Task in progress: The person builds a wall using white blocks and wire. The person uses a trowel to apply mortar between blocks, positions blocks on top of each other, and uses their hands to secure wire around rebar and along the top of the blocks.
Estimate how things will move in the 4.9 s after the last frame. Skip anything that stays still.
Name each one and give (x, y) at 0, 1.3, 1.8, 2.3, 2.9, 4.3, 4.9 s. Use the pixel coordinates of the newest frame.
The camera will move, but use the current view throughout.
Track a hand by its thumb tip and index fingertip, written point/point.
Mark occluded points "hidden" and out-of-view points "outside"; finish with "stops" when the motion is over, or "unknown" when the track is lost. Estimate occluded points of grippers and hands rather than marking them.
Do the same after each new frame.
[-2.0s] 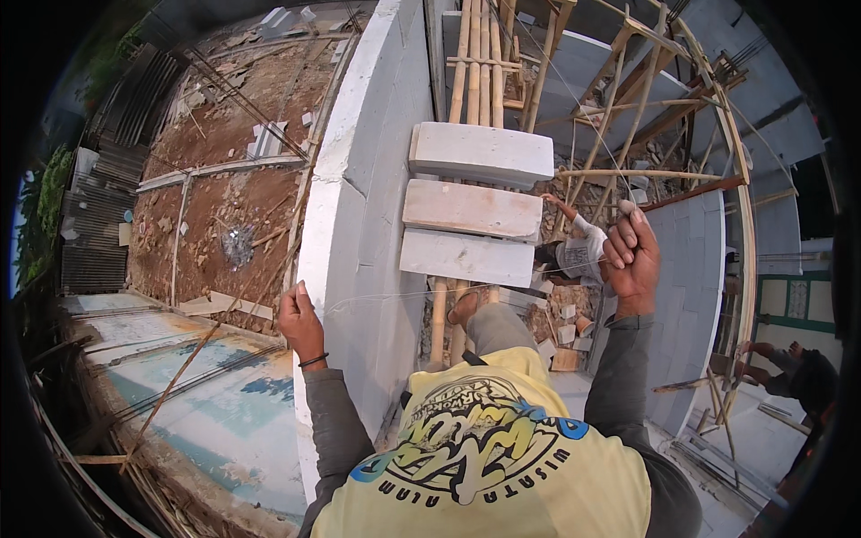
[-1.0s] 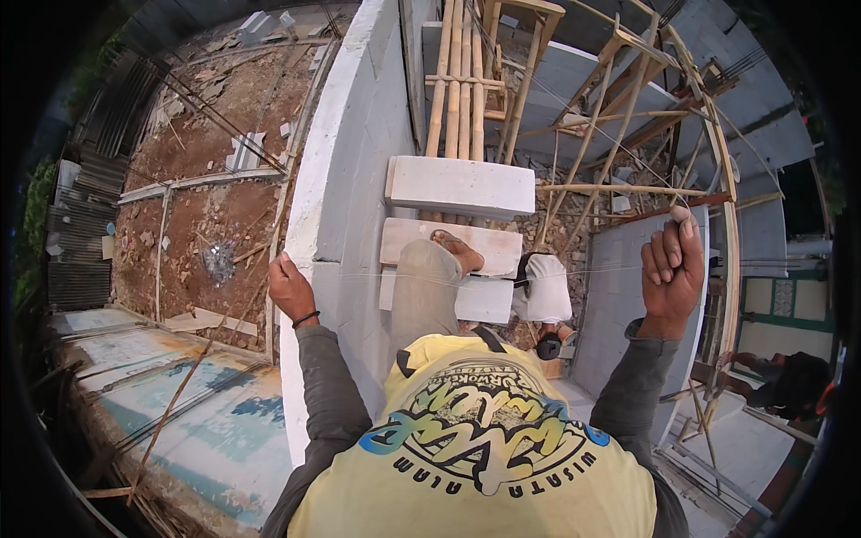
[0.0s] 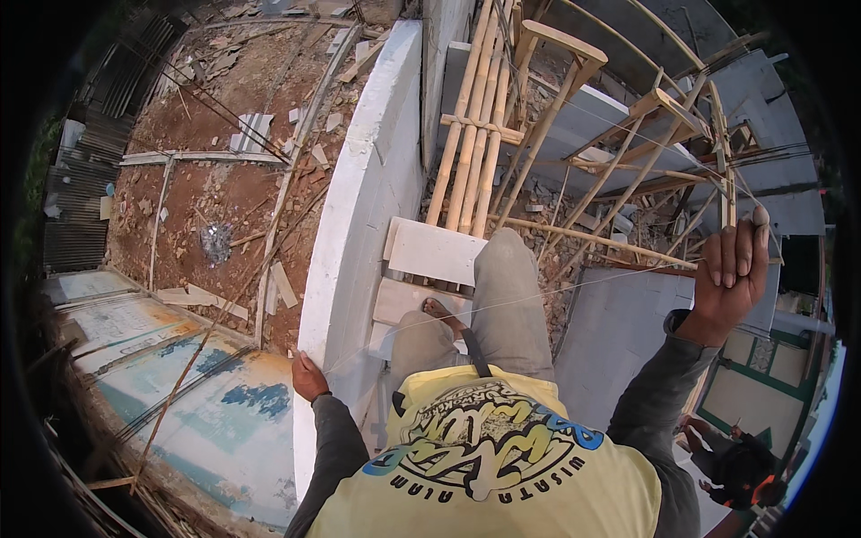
thin white string line: (538, 296) outside (540, 19) hidden hidden outside outside
left hand: (302, 356)/(296, 351) (411, 125)/(403, 124) (469, 23)/(465, 26) (455, 54)/(449, 59) (445, 81)/(444, 87) outside outside

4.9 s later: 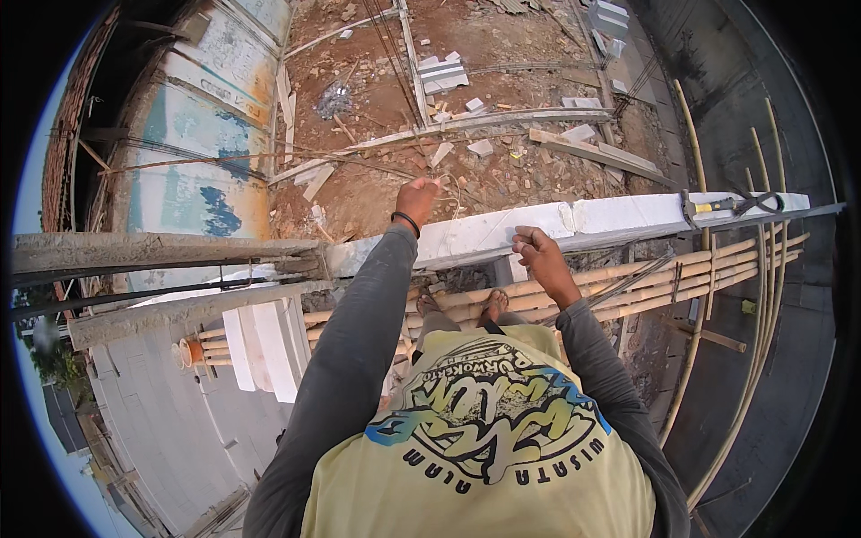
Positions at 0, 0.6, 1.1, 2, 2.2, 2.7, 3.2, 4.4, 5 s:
thin white string line: (464, 204) (452, 247) (419, 286) (309, 295) (307, 295) (312, 301) (308, 289) (306, 303) (309, 291)
left hand: (442, 183)/(439, 187) (419, 274)/(401, 257) (336, 328)/(339, 328) (310, 301)/(307, 301) (310, 303)/(307, 303) (322, 302)/(319, 301) (310, 295)/(310, 296) (296, 302)/(301, 304) (305, 290)/(307, 292)
right hand: (522, 245)/(517, 232) (526, 258)/(520, 251) (493, 266)/(489, 264) (316, 301)/(316, 293) (309, 294)/(306, 293) (305, 301)/(308, 305) (309, 296)/(309, 298) (311, 294)/(317, 299) (310, 288)/(314, 295)

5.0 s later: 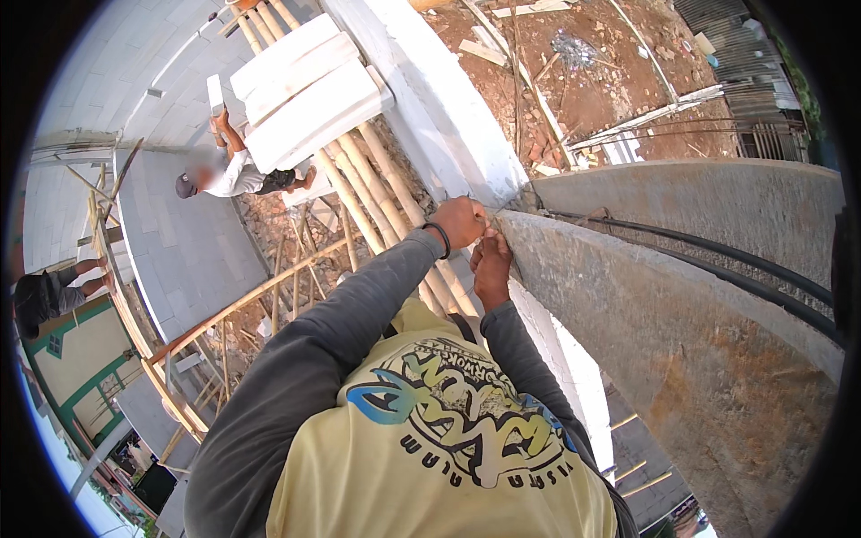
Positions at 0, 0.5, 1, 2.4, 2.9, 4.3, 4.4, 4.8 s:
left hand: (490, 228)/(481, 222) (479, 218)/(480, 220) (482, 212)/(473, 227) (468, 230)/(468, 235) (487, 215)/(483, 225) (488, 224)/(475, 243) (497, 231)/(485, 242) (482, 219)/(483, 222)
right hand: (491, 229)/(483, 236) (497, 230)/(487, 232) (504, 243)/(491, 244) (484, 229)/(474, 227) (487, 227)/(480, 223) (490, 250)/(480, 244) (485, 247)/(477, 237) (486, 221)/(479, 218)

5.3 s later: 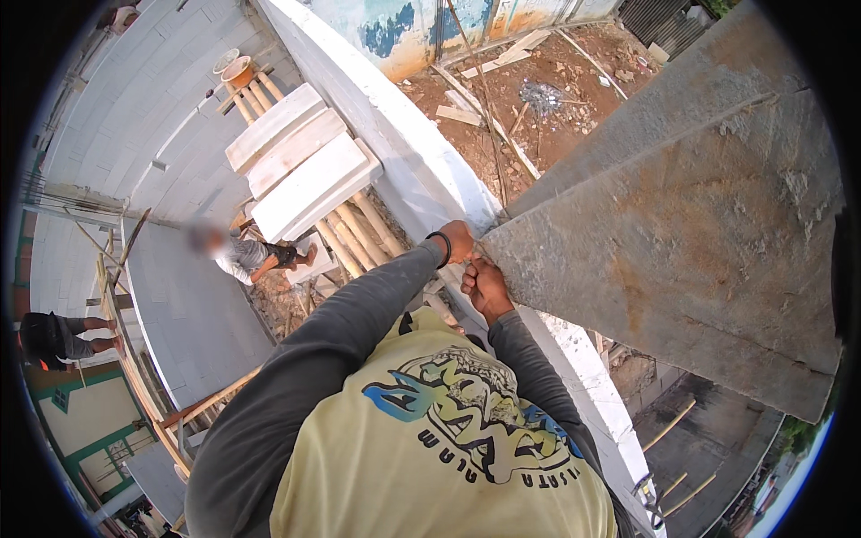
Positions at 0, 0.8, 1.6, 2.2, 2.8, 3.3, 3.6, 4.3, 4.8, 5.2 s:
thin white string line: (474, 257) (480, 256) (466, 261) (466, 266) (460, 269) (462, 265) (463, 280) (465, 280) (456, 273) (462, 248)
dark bent tie wire: (476, 256) (483, 256) (471, 261) (471, 266) (463, 272) (465, 265) (465, 280) (466, 278) (458, 271) (466, 237)
left hand: (475, 244)/(471, 244) (475, 255)/(479, 255) (467, 252)/(467, 258) (469, 258)/(464, 268) (449, 276)/(448, 275) (451, 272)/(465, 268) (465, 275)/(460, 282) (466, 272)/(455, 274) (465, 244)/(457, 251) (467, 202)/(465, 212)
right hand: (480, 255)/(475, 259) (490, 254)/(478, 255) (457, 269)/(459, 268) (476, 271)/(477, 264) (481, 255)/(471, 254) (474, 261)/(464, 266) (464, 281)/(452, 286) (490, 285)/(478, 281) (488, 292)/(475, 291) (499, 309)/(485, 307)

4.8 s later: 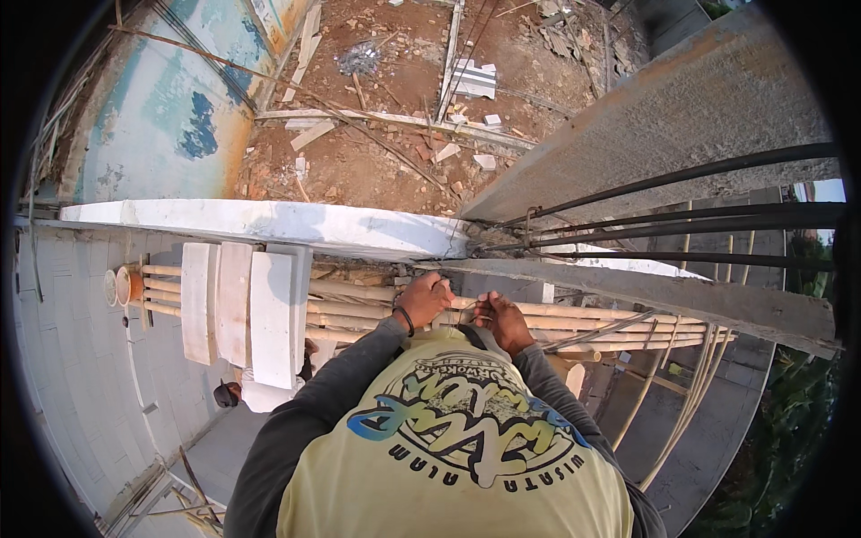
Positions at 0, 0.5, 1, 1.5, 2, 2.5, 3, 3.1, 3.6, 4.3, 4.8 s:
thin white string line: (460, 304) (447, 285) (444, 233) (445, 158) hidden hidden hidden hidden hidden hidden hidden
dark bent tie wire: (460, 301) (441, 273) (499, 253) (618, 275) (683, 244) (630, 255) (586, 262) (618, 249) (746, 305) (703, 399) (675, 374)
left hand: (446, 280)/(444, 289) (415, 249)/(421, 257) (406, 195)/(406, 204) (446, 132)/(447, 139) (401, 113)/(406, 120) (416, 266)/(430, 262) (399, 316)/(410, 310) (404, 311)/(413, 307) (552, 318)/(545, 315) (402, 297)/(403, 277) (429, 309)/(428, 296)
right hand: (496, 292)/(484, 299) (516, 297)/(504, 303) (596, 305)/(587, 308) (640, 262)/(629, 257) (680, 252)/(672, 235) (635, 272)/(624, 266) (599, 276)/(587, 273) (626, 266)/(615, 261) (734, 318)/(734, 303) (708, 400)/(705, 394) (679, 373)/(677, 367)

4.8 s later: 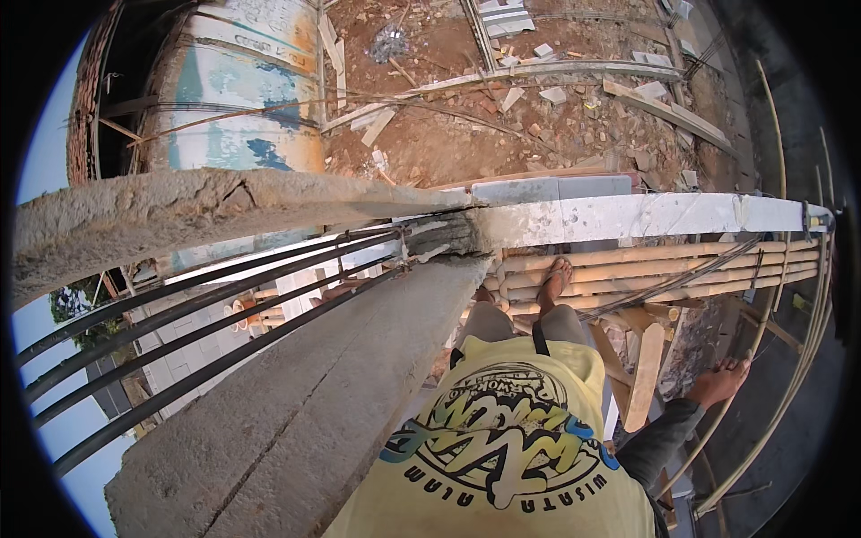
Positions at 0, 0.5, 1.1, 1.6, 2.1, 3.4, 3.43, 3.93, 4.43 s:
dark bent tie wire: (743, 360) (729, 344) (648, 325) (617, 314) (605, 325) (659, 397) (659, 398) (660, 396) (654, 281)
left hand: (356, 320)/(363, 306) (379, 314)/(388, 302) (455, 322)/(456, 316) (303, 299)/(302, 281) (355, 268)/(363, 252) (401, 239)/(422, 214) (399, 239)/(420, 214) (355, 243)/(372, 232) (447, 292)/(451, 286)
right hand: (747, 361)/(748, 349) (734, 351)/(734, 341) (653, 325)/(647, 327) (621, 309)/(620, 316) (602, 322)/(601, 325) (671, 400)/(672, 393) (671, 402)/(672, 395) (671, 401)/(671, 396) (656, 281)/(651, 284)

